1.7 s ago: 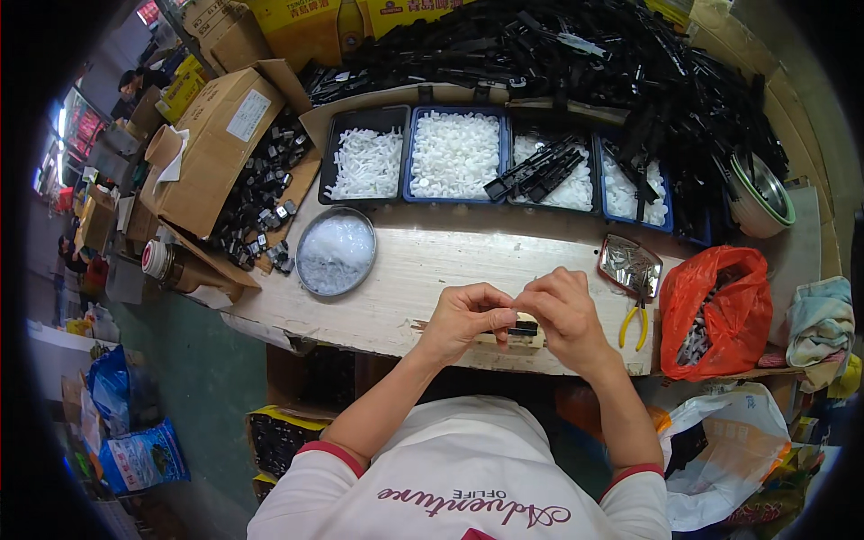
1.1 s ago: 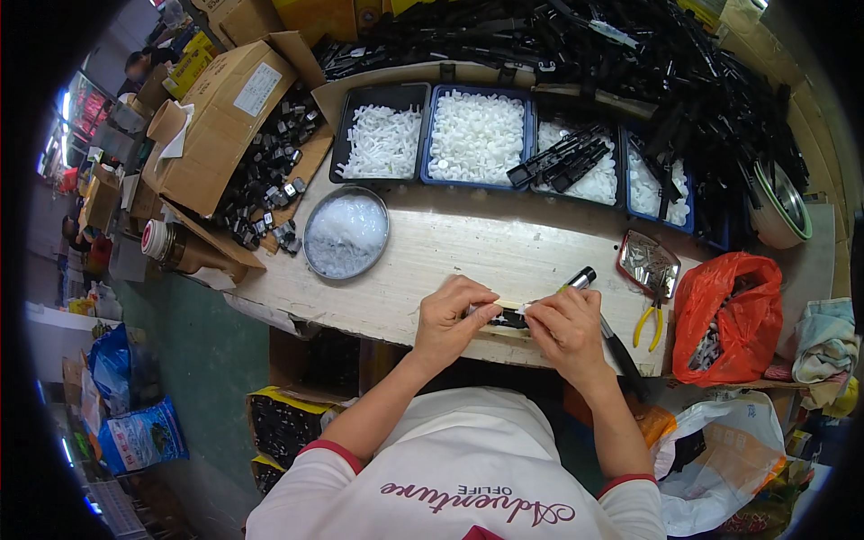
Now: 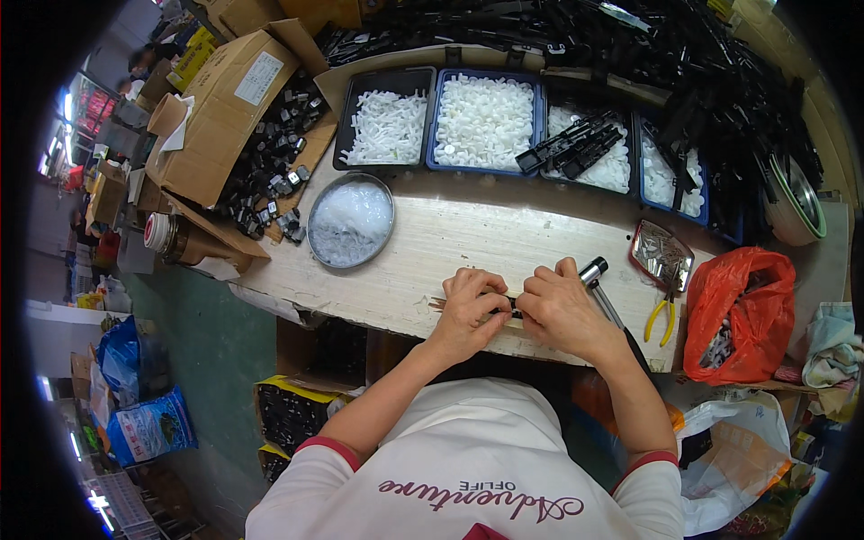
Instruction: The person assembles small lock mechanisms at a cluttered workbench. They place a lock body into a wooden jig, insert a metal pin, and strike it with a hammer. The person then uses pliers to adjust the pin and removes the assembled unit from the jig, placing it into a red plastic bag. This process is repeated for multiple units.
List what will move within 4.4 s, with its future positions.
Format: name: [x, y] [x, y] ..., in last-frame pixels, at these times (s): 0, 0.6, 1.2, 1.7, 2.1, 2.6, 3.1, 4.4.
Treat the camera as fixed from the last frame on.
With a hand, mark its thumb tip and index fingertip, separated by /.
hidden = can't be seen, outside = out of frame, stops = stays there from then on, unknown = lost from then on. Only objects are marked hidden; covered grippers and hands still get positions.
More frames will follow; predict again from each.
white plastic pin: hidden hidden hidden hidden hidden [413, 127] [357, 180] [348, 238]
small gray plastic insert: hidden hidden hidden hidden hidden [762, 304] [724, 267] hidden
left hand: [505, 319]/[505, 312] [515, 318]/[519, 304] [470, 243]/[468, 230] [416, 145]/[407, 138] [404, 138]/[409, 133] [413, 134]/[417, 128] [352, 182]/[363, 172] [350, 244]/[347, 232]
right hand: [527, 317]/[531, 314] [664, 291]/[668, 286] [731, 308]/[740, 295] [740, 301]/[745, 294] [759, 302]/[754, 304] [756, 300]/[753, 299] [716, 273]/[723, 260] [574, 294]/[577, 279]

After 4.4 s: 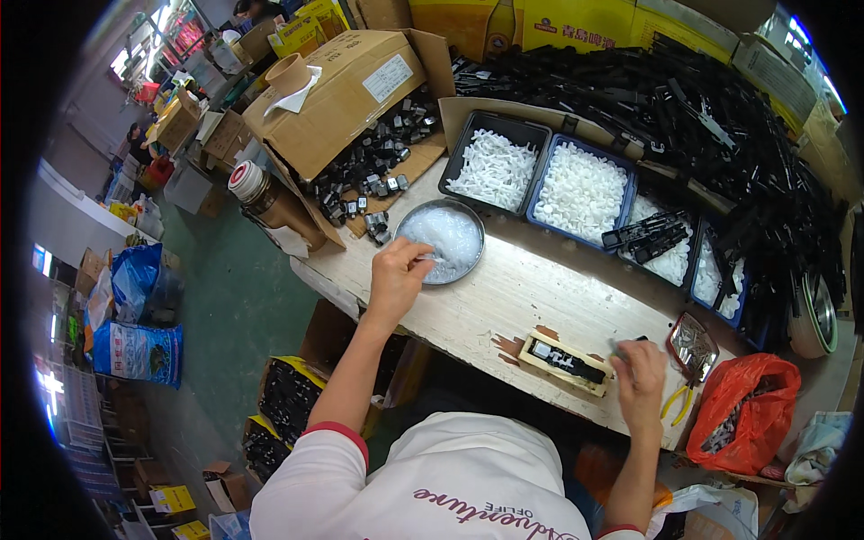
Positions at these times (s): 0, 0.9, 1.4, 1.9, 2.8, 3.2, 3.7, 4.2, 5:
black lock body: hidden hidden hidden hidden hidden hidden hidden [731, 298] [635, 320]
white plastic pin: [432, 258] [553, 342] hidden hidden hidden hidden hidden hidden hidden
small gray plastic insert: hidden [574, 350] [593, 371] [585, 370] stops
left hand: [432, 264]/[433, 253] [546, 334]/[549, 332] [556, 368]/[565, 346] [560, 370]/[568, 348] [555, 371]/[563, 367] [552, 369]/[561, 367] [547, 373]/[559, 370] [551, 369]/[559, 367] [532, 350]/[534, 344]
right hand: [615, 361]/[622, 348] [574, 364]/[569, 351] [599, 388]/[605, 371] [589, 382]/[595, 366] [600, 390]/[598, 374] [598, 386]/[592, 377] [713, 284]/[713, 276] [734, 297]/[731, 293] [724, 246]/[722, 234]

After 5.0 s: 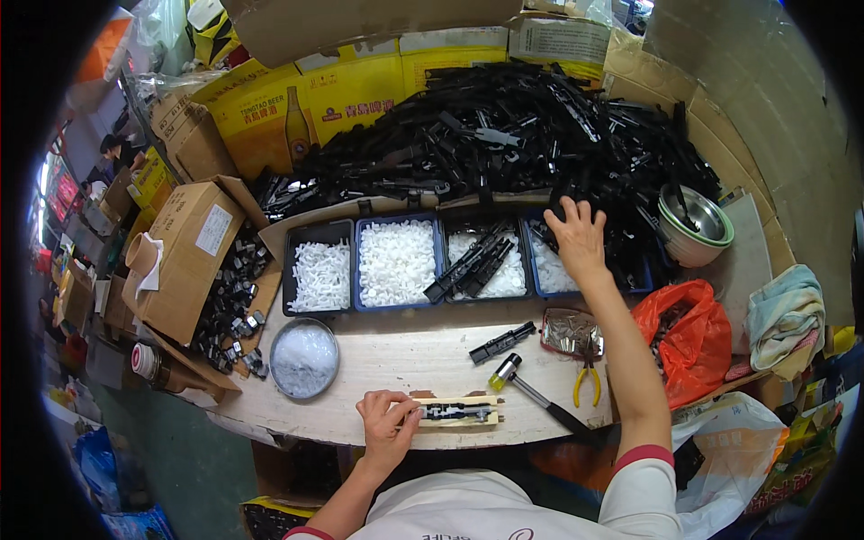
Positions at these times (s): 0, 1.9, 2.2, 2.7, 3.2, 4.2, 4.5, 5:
hammer with yellow tip and black handle: [544, 402] [539, 398] [530, 424] [533, 440] [534, 425] [531, 411] [545, 404] [545, 404]
yellow-handled pliers: [587, 377] [587, 377] [587, 377] [587, 377] [587, 377] [587, 377] [576, 383] [556, 393]
black lock body: [454, 412] [454, 412] [454, 412] [454, 412] [454, 412] [452, 412] [466, 405] [416, 424]
black lock cover: hidden [457, 409] [459, 407] [458, 409] [453, 406] [454, 408] [467, 402] [418, 422]
left hand: [419, 413]/[415, 408] [424, 426]/[452, 413] [420, 427]/[455, 414] [427, 425]/[456, 415] [422, 416]/[443, 388] [439, 425]/[433, 392] [451, 413]/[456, 387] [426, 399]/[431, 383]
right hand: [561, 230]/[554, 221] [530, 389]/[534, 366] [517, 411]/[515, 397] [499, 425]/[509, 423] [495, 413]/[508, 411] [500, 392]/[505, 384] [565, 378]/[572, 364] [547, 396]/[556, 395]

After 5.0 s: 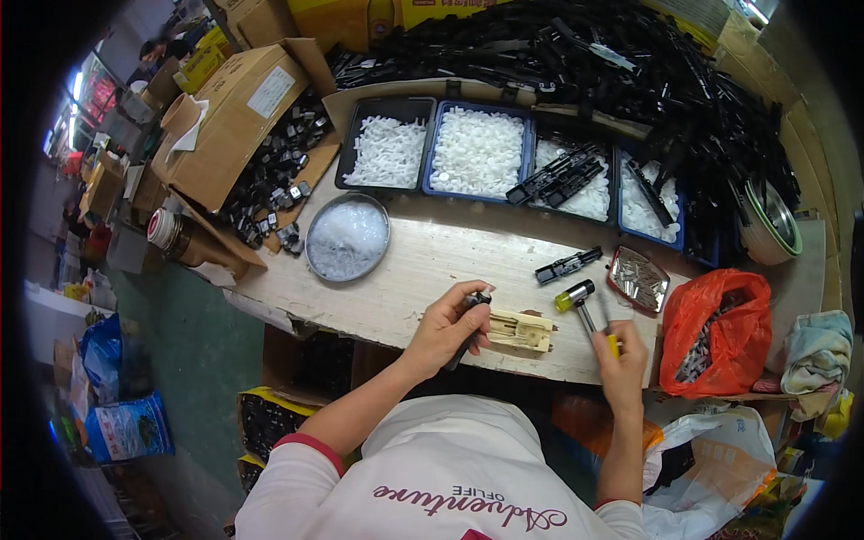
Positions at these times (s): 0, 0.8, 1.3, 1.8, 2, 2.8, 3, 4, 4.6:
yellow-handled pliers: [610, 337] [506, 349] [480, 376] [614, 322] [647, 313] [638, 326] stops
black lock body: [464, 332] [455, 332] [420, 387] hidden hidden hidden hidden hidden hidden
black lock body: [568, 266] [568, 266] [568, 266] [568, 266] [568, 266] [561, 262] [541, 289] [489, 323] [505, 326]
black lock cover: [464, 331] [456, 331] [420, 386] hidden hidden hidden hidden hidden hidden
small metal latch head: hidden hidden hidden hidden [271, 224] [270, 256] [294, 273] [470, 318] [468, 319]
left hand: [480, 307]/[488, 290] [480, 328]/[486, 308] [439, 352]/[455, 358] [305, 306]/[299, 295] [289, 243]/[283, 227] [280, 257]/[275, 256] [297, 278]/[294, 268] [469, 317]/[465, 314] [490, 180]/[473, 170]
right hand: [599, 338]/[607, 340] [511, 367]/[521, 353] [496, 391]/[503, 376] [609, 317]/[618, 317] [643, 310]/[652, 315] [552, 274]/[548, 272] [525, 309]/[517, 301] [491, 328]/[489, 317] [624, 272]/[628, 264]

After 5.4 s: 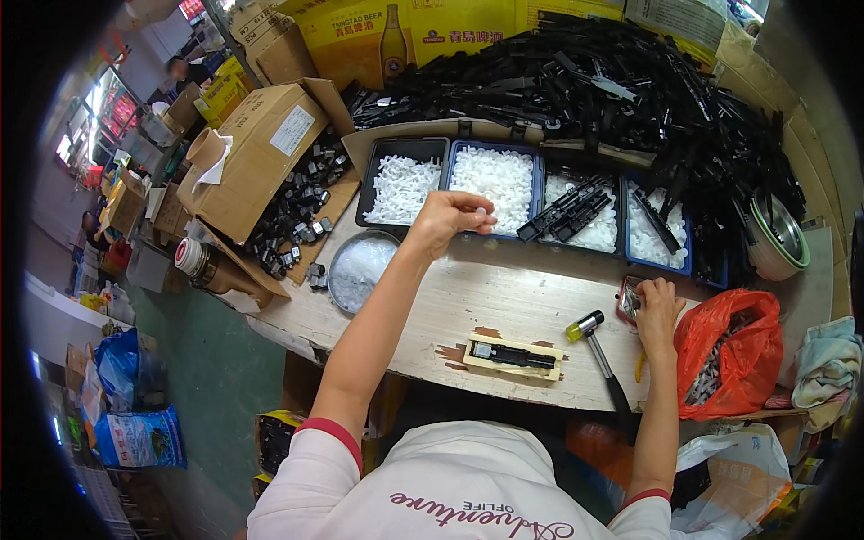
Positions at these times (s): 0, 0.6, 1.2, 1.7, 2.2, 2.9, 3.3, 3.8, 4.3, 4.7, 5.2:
round white plastic piece: [482, 213] [514, 339] [511, 344] [507, 339] [502, 356] hidden hidden hidden hidden hidden hidden
small white plastic piece: hidden hidden hidden hidden hidden hidden hidden hidden [565, 280] [534, 340] [521, 343]
left hand: [486, 214]/[489, 205] [510, 345]/[517, 328] [510, 347]/[517, 323] [497, 344]/[505, 329] [490, 351]/[495, 335] [557, 279]/[555, 278] [582, 242]/[580, 240] [565, 243]/[566, 243] [562, 268]/[564, 264] [526, 341]/[530, 335] [509, 344]/[514, 341]
right hand: [643, 297]/[640, 291] [537, 337]/[530, 334] [526, 343]/[519, 339] [518, 343]/[520, 338] [510, 355]/[509, 350] [638, 304]/[639, 299] [633, 303]/[631, 296] [645, 301]/[644, 297] [609, 295]/[609, 298] [546, 324]/[548, 329] [527, 344]/[527, 338]

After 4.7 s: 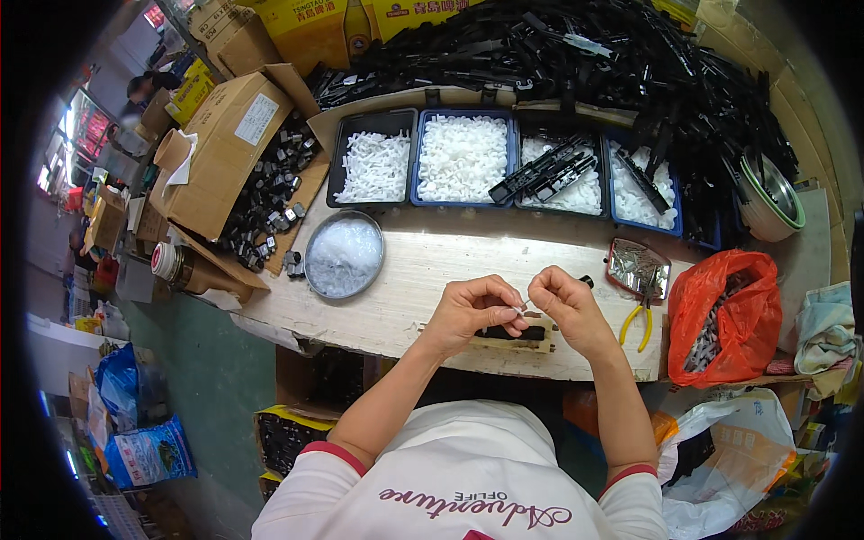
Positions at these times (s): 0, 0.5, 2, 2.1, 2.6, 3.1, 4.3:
small white plastic piece: hidden hidden hidden hidden [574, 284] [526, 320] hidden
left hand: [511, 312]/[515, 305] [494, 317]/[499, 313] [610, 211]/[611, 207] [611, 207]/[611, 205] [574, 273]/[580, 276] [523, 323]/[529, 317] [493, 340]/[492, 333]
right hand: [531, 294]/[534, 299] [513, 316]/[512, 309] [618, 277]/[615, 270] [621, 275]/[617, 269] [611, 284]/[610, 278] [561, 315]/[543, 308] [511, 337]/[509, 333]

